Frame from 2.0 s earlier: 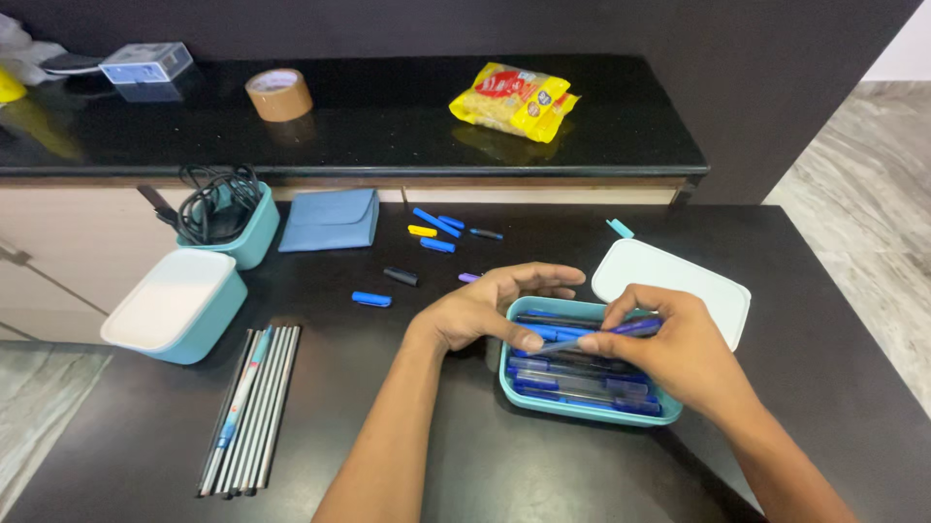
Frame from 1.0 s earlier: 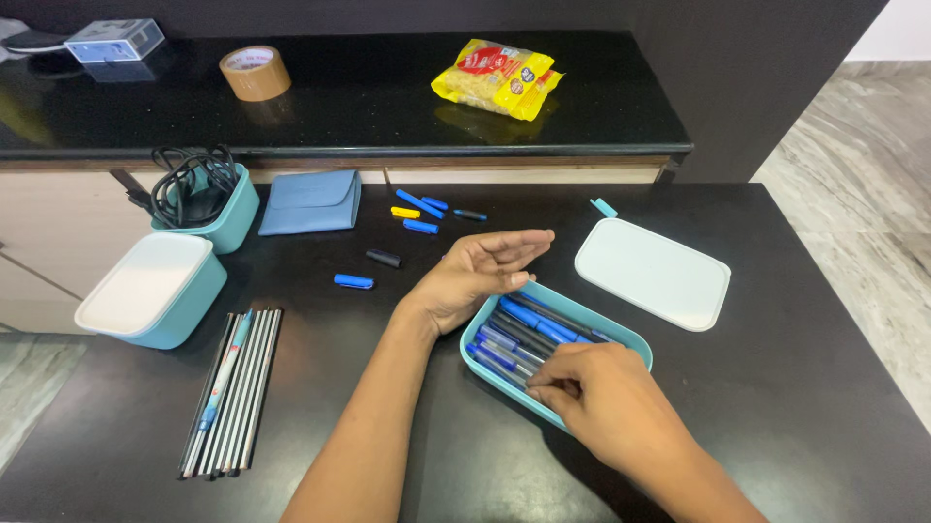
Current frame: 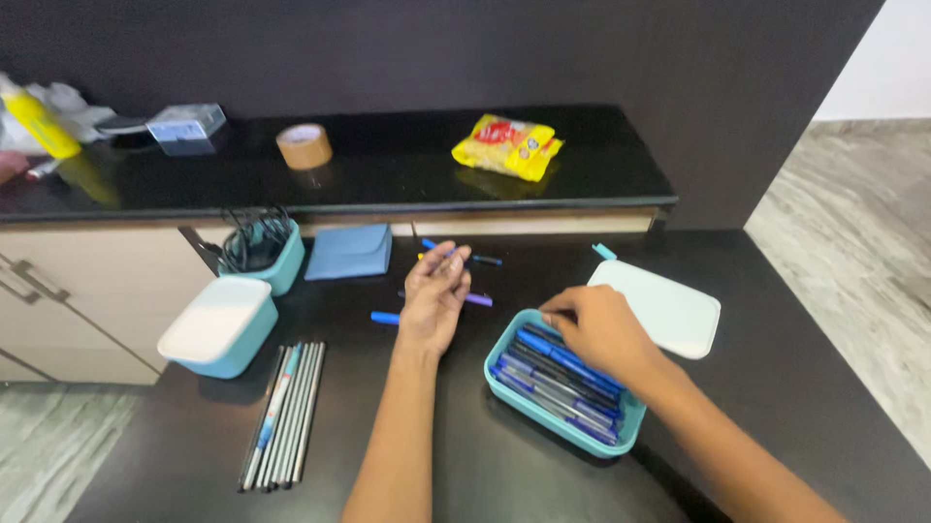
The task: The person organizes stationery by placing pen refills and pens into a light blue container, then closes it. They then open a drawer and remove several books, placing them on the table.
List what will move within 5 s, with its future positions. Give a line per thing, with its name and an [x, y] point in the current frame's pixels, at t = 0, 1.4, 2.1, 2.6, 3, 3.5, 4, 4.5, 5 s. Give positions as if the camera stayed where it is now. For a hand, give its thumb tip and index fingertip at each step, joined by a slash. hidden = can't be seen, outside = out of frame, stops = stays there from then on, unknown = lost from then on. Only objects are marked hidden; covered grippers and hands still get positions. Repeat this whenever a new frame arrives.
open light blue pen container: [564, 385] [564, 385] [547, 386] [547, 400] [558, 406] [538, 419] [546, 415] [552, 405] [548, 405]
teal pen cap: [604, 251] [597, 246] [608, 259] [612, 360] [587, 353] [559, 371] hidden hidden hidden
left hand: [454, 265]/[449, 250] [525, 278]/[522, 275] [509, 339]/[510, 324] [597, 354]/[606, 334] [556, 339]/[555, 331] [531, 346]/[547, 324] [523, 326]/[533, 326] [490, 312]/[497, 327] [443, 278]/[444, 271]
right hand: [549, 317]/[544, 308] [603, 246]/[591, 236] [606, 266]/[597, 247] [615, 374]/[603, 342] [599, 356]/[591, 344] [575, 368]/[568, 363] [551, 353]/[545, 348] [525, 350]/[516, 347] [536, 288]/[531, 280]

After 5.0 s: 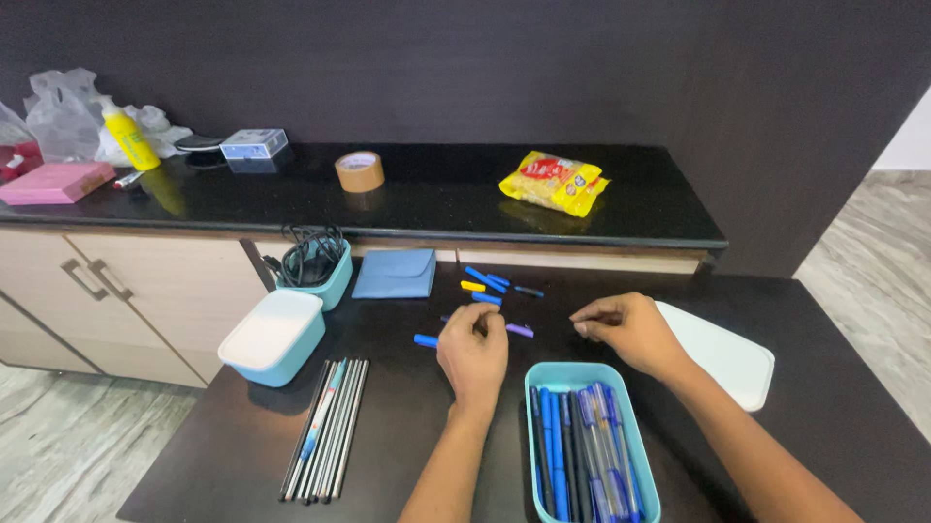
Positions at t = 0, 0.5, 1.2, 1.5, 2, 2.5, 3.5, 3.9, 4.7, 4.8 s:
slim dark pen cap with blue tip: [529, 292] [529, 296] [577, 282] [609, 322] [600, 367] [602, 375] [562, 389] stops
left hand: [490, 313]/[492, 306] [506, 297]/[507, 287] [515, 311]/[513, 305] [509, 349]/[511, 342] [548, 405]/[546, 368] [539, 399]/[545, 371] [527, 387]/[540, 371] [526, 355]/[527, 355] [500, 292]/[494, 291] [496, 289]/[495, 292]
right hand: [581, 328]/[575, 320] [540, 309]/[541, 286] [583, 295]/[585, 283] [623, 350]/[619, 332] [624, 390]/[620, 371] [616, 398]/[618, 385] [573, 404]/[571, 397] [573, 362]/[574, 354] [532, 340]/[535, 316] [530, 342]/[530, 321]

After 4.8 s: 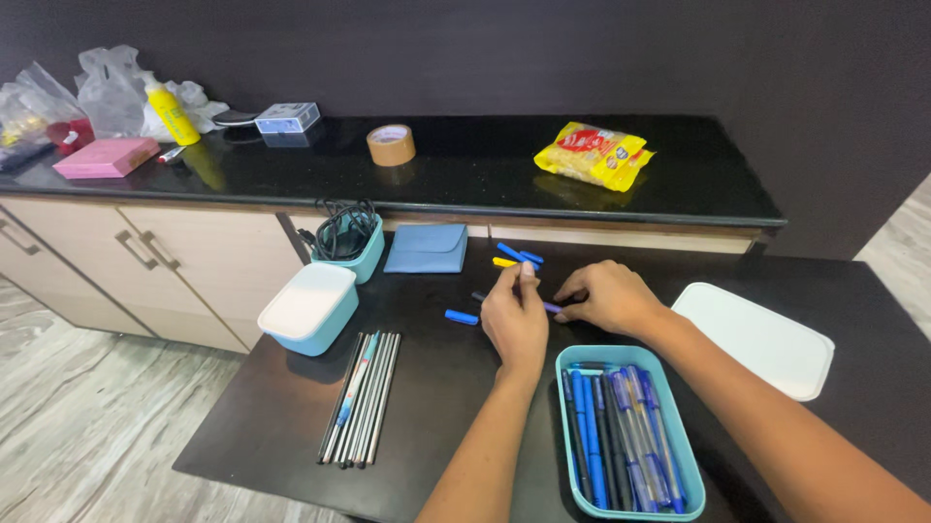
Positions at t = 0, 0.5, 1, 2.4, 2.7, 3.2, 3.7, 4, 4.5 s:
purple pen cap: [553, 308] [588, 299] [654, 312] [623, 366] stops
left hand: [529, 265]/[528, 268] [579, 293]/[577, 299] [596, 347]/[606, 331] [598, 348]/[616, 345] [589, 330]/[599, 325] [537, 281]/[536, 274] [482, 271]/[478, 261] [490, 270]/[486, 261] [489, 273]/[485, 265]
right hand: [562, 320]/[563, 298] [588, 299]/[588, 295] [662, 332]/[649, 297] [635, 377]/[634, 372] [643, 367]/[632, 358] [609, 311]/[605, 305] [562, 292]/[556, 279] [525, 290]/[518, 273] [516, 284]/[509, 260]

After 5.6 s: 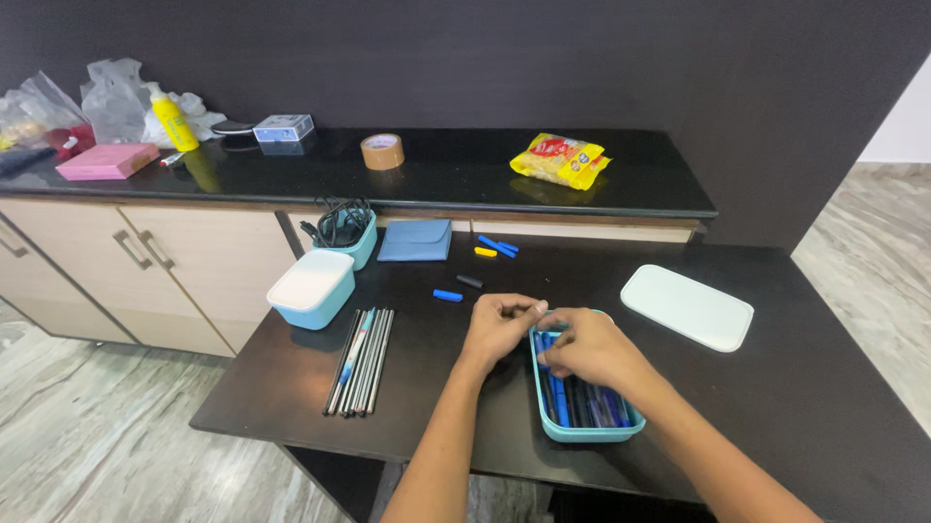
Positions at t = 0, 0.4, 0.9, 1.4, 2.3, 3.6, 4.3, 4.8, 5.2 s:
blue pen cap: [447, 295] [447, 295] [447, 295] [447, 295] [444, 295] [565, 328] [579, 335] [574, 330] [575, 329]
left hand: [543, 307]/[542, 309] [543, 306]/[540, 314] [542, 305]/[540, 313] [505, 287]/[498, 290] [437, 296]/[422, 281] [542, 314]/[537, 309] [561, 326]/[553, 306] [558, 327]/[550, 308] [554, 323]/[549, 307]
right hand: [542, 356]/[540, 331] [544, 344]/[546, 349] [541, 343]/[541, 329] [555, 317]/[552, 311] [450, 301]/[440, 288] [590, 338]/[576, 321] [606, 335]/[592, 329] [601, 333]/[589, 327] [597, 336]/[587, 332]

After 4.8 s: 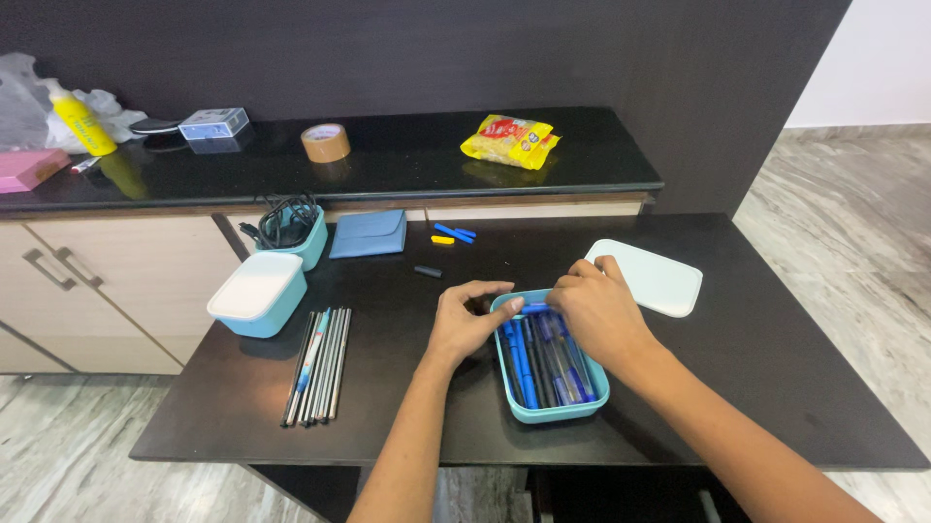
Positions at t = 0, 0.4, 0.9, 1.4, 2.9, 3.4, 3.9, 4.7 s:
blue pen cap: [467, 232] [467, 232] [467, 232] [467, 232] [496, 240] [544, 232] [571, 307] [547, 334]
left hand: [520, 307]/[511, 287] [515, 303]/[510, 287] [447, 275]/[439, 275] [417, 254]/[404, 248] [435, 227]/[424, 230] [462, 251]/[449, 266] [504, 285]/[495, 286] [496, 286]/[490, 295]
right hand: [563, 308]/[551, 303] [559, 312]/[549, 309] [546, 296]/[543, 295] [508, 254]/[503, 249] [499, 235]/[496, 229] [550, 231]/[534, 218] [573, 309]/[562, 292] [545, 334]/[546, 321]

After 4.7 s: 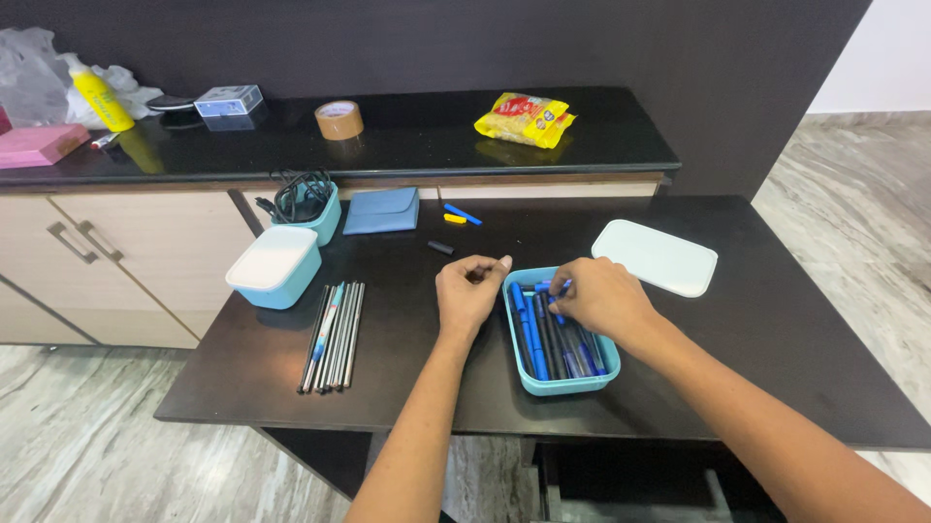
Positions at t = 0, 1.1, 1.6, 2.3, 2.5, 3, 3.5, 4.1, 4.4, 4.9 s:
black pen cap: [439, 247] [439, 247] [439, 247] [431, 242] [440, 227] [540, 207] [571, 284] [532, 298] hidden hidden
left hand: [507, 260]/[501, 269] [453, 241]/[447, 242] [415, 249]/[411, 242] [423, 243]/[424, 237] [425, 231]/[422, 224] [506, 252]/[503, 248] [522, 283]/[530, 249] [515, 291]/[526, 253] [513, 287]/[523, 254] [511, 278]/[517, 249]
right hand: [555, 308]/[556, 295] [536, 246]/[550, 245] [486, 259]/[481, 244] [445, 246]/[434, 237] [457, 232]/[437, 219] [542, 233]/[535, 193] [570, 293]/[561, 270] [520, 304]/[525, 286] [517, 301]/[526, 295] [512, 301]/[513, 293]

